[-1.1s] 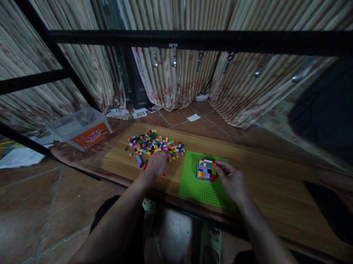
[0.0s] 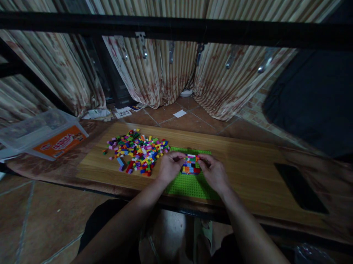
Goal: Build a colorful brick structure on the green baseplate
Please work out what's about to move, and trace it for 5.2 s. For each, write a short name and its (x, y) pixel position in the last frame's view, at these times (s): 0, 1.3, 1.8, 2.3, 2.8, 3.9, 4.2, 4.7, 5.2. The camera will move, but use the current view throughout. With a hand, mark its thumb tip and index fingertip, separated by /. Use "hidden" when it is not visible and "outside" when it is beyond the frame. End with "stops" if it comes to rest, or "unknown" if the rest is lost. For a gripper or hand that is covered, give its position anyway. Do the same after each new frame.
small red brick: (145, 179) (145, 179) (145, 179) (145, 179) (145, 179) (145, 179) (152, 174) (162, 167) hidden
left hand: (185, 160)/(187, 157) (191, 158)/(186, 152) (190, 156)/(183, 155) (155, 141)/(154, 141) (141, 140)/(143, 140) (157, 165)/(160, 168) (151, 177)/(157, 176) (165, 166)/(169, 166) (179, 166)/(184, 163)
right hand: (199, 160)/(197, 157) (198, 161)/(196, 157) (199, 161)/(198, 156) (181, 167)/(178, 164) (159, 171)/(153, 167) unknown

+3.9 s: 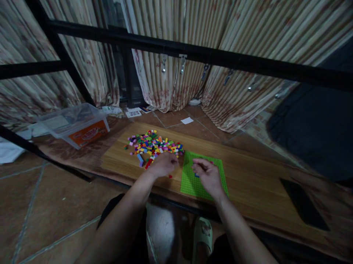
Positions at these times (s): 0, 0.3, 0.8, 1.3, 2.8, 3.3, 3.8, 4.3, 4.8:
small red brick: (170, 177) (175, 173) (181, 166) hidden hidden hidden hidden hidden hidden
left hand: (176, 165)/(178, 168) (168, 176)/(173, 175) (182, 167)/(185, 167) (195, 169)/(199, 167) (198, 170)/(202, 170) (197, 170)/(201, 169) (196, 170)/(203, 169) (196, 170)/(202, 170) (192, 166)/(197, 165)

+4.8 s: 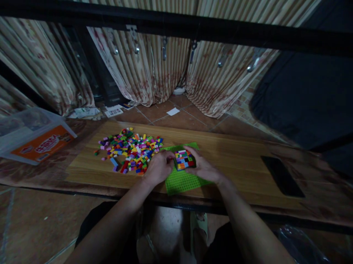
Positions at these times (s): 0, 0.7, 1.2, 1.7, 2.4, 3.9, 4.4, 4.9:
small red brick: hidden (183, 153) (188, 155) (188, 160) hidden hidden hidden hidden
left hand: (171, 161)/(177, 160) (183, 159)/(185, 150) (189, 159)/(188, 153) (185, 163)/(189, 161) (186, 164)/(189, 162) (157, 155)/(160, 153) (156, 152)/(157, 149) (170, 152)/(171, 151)
right hand: (187, 170)/(184, 146) (189, 163)/(187, 149) (191, 160)/(186, 158) (191, 160)/(187, 157) (191, 154)/(192, 149) (195, 153)/(193, 153) (195, 154)/(193, 153) (200, 150)/(197, 146)

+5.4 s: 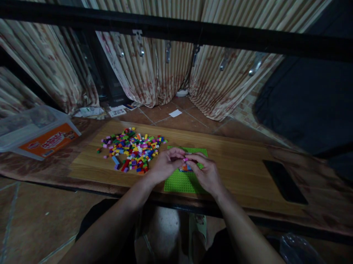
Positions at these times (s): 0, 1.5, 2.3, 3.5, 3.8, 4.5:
left hand: (188, 162)/(186, 156) (183, 162)/(187, 162) (184, 165)/(193, 163) (188, 161)/(193, 162) (188, 158)/(193, 157) (187, 161)/(193, 149)
right hand: (188, 162)/(183, 159) (193, 159)/(191, 158) (195, 159)/(194, 157) (195, 153)/(195, 152) (198, 151)/(196, 152) (190, 157)/(192, 152)

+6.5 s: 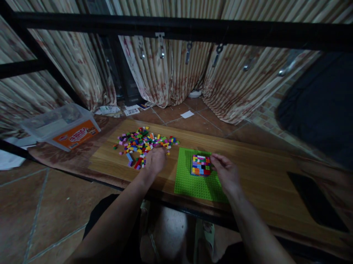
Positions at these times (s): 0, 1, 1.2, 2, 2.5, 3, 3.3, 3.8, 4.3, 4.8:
small yellow brick: hidden hidden hidden hidden hidden hidden (169, 153) (176, 153) (184, 154) (197, 161)
left hand: (165, 155)/(166, 155) (196, 162)/(202, 155) (199, 163)/(205, 154) (200, 162)/(202, 162) (200, 166)/(200, 167) (196, 161)/(200, 158) (166, 148)/(170, 149) (167, 155)/(171, 154) (182, 156)/(185, 156) (194, 163)/(199, 161)

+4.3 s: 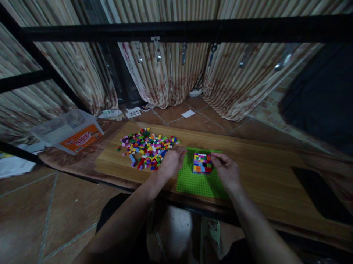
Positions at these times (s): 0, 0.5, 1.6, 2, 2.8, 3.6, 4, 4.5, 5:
small yellow brick: (185, 153) (198, 159) (196, 156) (196, 157) (196, 157) hidden hidden hidden hidden
left hand: (183, 154)/(187, 155) (195, 161)/(200, 159) (197, 165)/(201, 161) (197, 167)/(201, 161) (196, 160)/(196, 157) (197, 155)/(198, 152) (201, 157)/(201, 155) (195, 154)/(195, 152) unknown

